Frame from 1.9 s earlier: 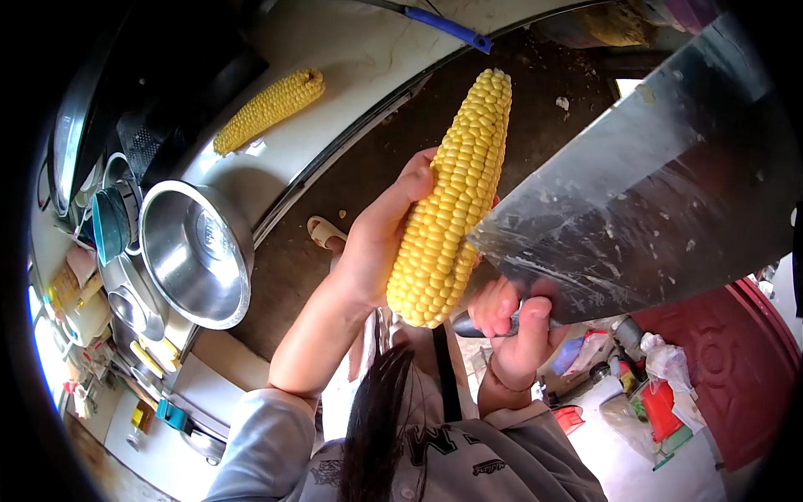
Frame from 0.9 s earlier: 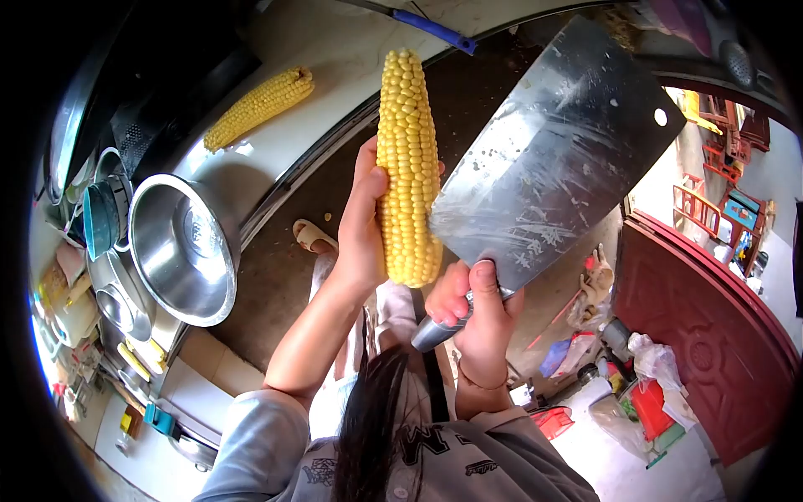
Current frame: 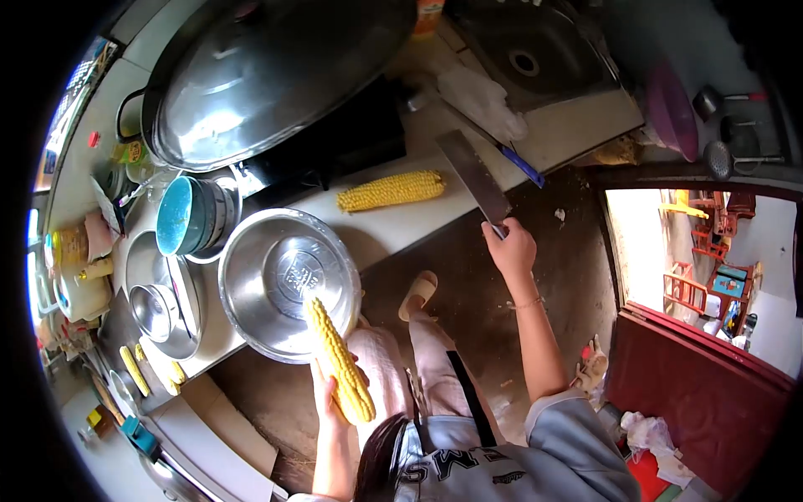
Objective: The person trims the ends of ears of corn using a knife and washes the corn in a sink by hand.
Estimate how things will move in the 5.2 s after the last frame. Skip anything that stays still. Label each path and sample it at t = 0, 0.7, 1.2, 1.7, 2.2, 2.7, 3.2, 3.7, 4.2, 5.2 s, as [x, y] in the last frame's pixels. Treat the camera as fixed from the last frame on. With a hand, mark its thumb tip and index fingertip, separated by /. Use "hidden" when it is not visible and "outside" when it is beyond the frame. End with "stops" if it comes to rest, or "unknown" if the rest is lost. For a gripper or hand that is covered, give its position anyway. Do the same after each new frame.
steel cleaver: [477, 179] [446, 144] hidden hidden hidden hidden hidden hidden hidden hidden
plump ear of corn: [339, 358] [270, 393] [226, 434] [176, 419] [165, 408] [171, 386] [161, 379] [224, 381] [473, 212] [471, 199]
tapered ear of corn: [390, 191] [390, 191] [416, 218] [189, 408] [179, 397] [179, 366] [185, 394] [267, 417] [491, 230] [500, 195]
bunch of corn ears: [169, 371] [169, 371] [169, 371] [169, 371] [158, 356] [169, 358] [164, 383] [198, 369] [441, 178] [440, 169]
left hand: [329, 376]/[327, 345] [259, 406]/[268, 380] [222, 443]/[225, 422] [183, 429]/[170, 412] [159, 375]/[146, 378] [162, 378]/[162, 370] [159, 416]/[156, 381] [195, 438]/[186, 361] [446, 195]/[435, 166] [151, 353]/[150, 348]
right hand: [486, 225]/[501, 228] [436, 188]/[441, 169] [400, 243]/[411, 228] [173, 432]/[174, 413] [163, 411]/[165, 397] [164, 382]/[168, 367] [172, 409]/[169, 385] [269, 454]/[234, 395] [505, 230]/[486, 206] [505, 184]/[494, 175]

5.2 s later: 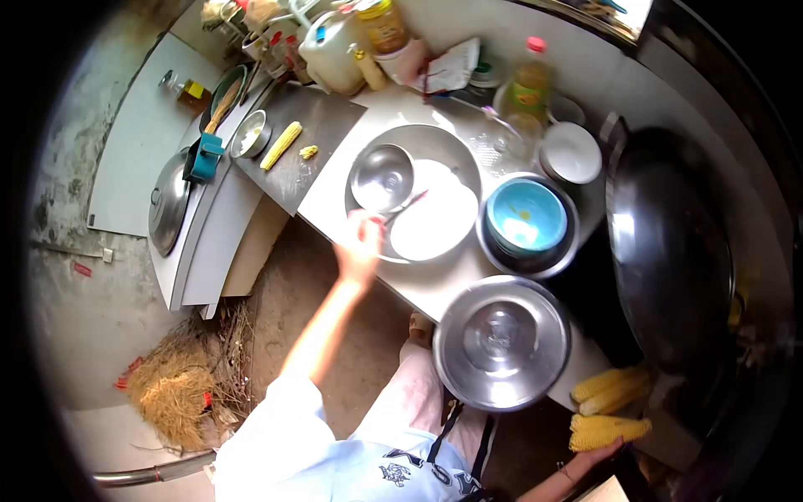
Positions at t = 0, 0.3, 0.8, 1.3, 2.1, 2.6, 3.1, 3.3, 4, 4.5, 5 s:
plump ear of corn: [602, 423] [588, 434] [557, 464] [495, 492] outside outside outside outside [688, 443] stops
tapered ear of corn: [610, 435] [601, 455] [564, 487] outside outside outside outside [664, 500] [696, 441] stops
blunt-ended ear of corn: [281, 144] [281, 144] [286, 138] [272, 256] [521, 489] outside outside [660, 489] [716, 418] [760, 397] [771, 395]
small corn tip piece: [309, 152] [309, 152] [288, 153] hidden hidden hidden hidden hidden hidden hidden hidden
left hand: [377, 228]/[380, 223] [301, 159]/[296, 140] [288, 153]/[286, 146] [275, 240]/[281, 249] [539, 493]/[527, 490] outside outside/[656, 497] [663, 496]/[665, 484] [719, 418]/[718, 410] [762, 397]/[762, 388] [774, 390]/[773, 389]
right hand: [623, 440]/[621, 426] [603, 446]/[603, 436] [580, 455]/[576, 443] outside outside outside outside outside [706, 436]/[720, 425] unknown

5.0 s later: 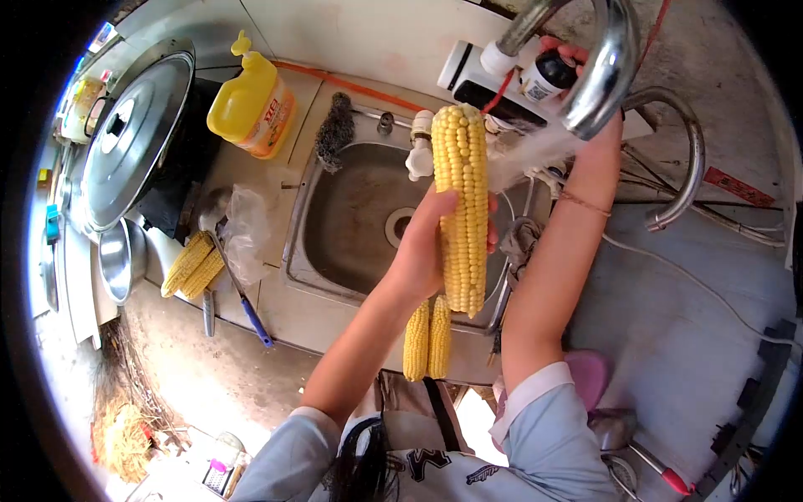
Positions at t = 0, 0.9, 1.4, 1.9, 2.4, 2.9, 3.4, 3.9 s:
blunt-ended ear of corn: [460, 208] [393, 227] [410, 192] [414, 183] [398, 158] [414, 193] [419, 183] [398, 165]
left hand: [446, 188]/[485, 194] [385, 212]/[394, 208] [391, 175]/[409, 177] [411, 174]/[399, 163] [381, 128]/[375, 123] [397, 158]/[388, 144] [419, 161]/[406, 152] [390, 153]/[377, 147]
right hand: [580, 70]/[565, 48] [508, 131]/[520, 121] [404, 162]/[402, 166] [423, 187]/[426, 180] [416, 163]/[394, 171] [417, 193]/[410, 202] [425, 181]/[412, 191] [426, 171]/[417, 170]

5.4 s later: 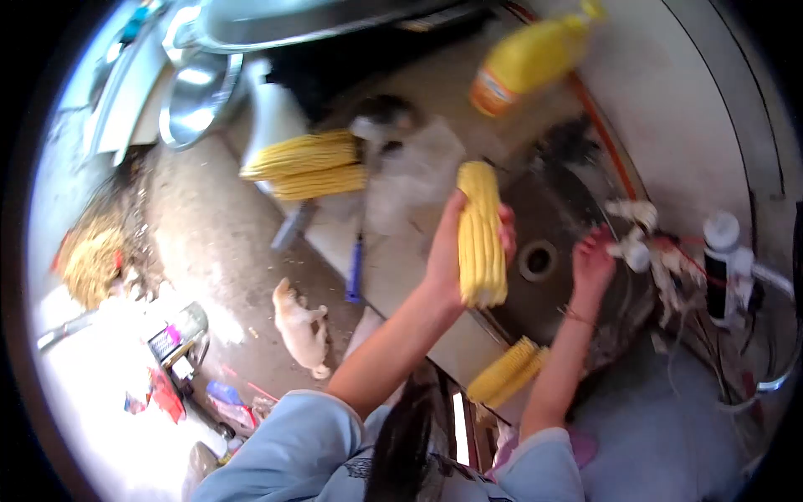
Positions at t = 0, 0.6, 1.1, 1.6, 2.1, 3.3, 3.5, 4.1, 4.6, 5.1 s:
blunt-ended ear of corn: [481, 233] [152, 138] [216, 85] stops
slender ear of corn: hidden [308, 163] [308, 163] [309, 159] [538, 266] [586, 263] [592, 255] [555, 218] [180, 155] [199, 114]
left hand: [451, 194]/[493, 201] [155, 136]/[162, 127] [197, 107]/[198, 99] [296, 170]/[295, 148] [561, 263]/[556, 254] [611, 201]/[610, 198] [613, 208]/[614, 209] [579, 228]/[568, 207] [179, 141]/[186, 135] [202, 101]/[203, 108]
right hand: [613, 240]/[605, 225] [612, 239]/[605, 224] [614, 244]/[609, 229] [599, 250]/[593, 239] [598, 238]/[583, 227] [607, 278]/[577, 283] [610, 269]/[582, 271] [604, 229]/[593, 225] [605, 231]/[599, 224] [349, 184]/[343, 167]

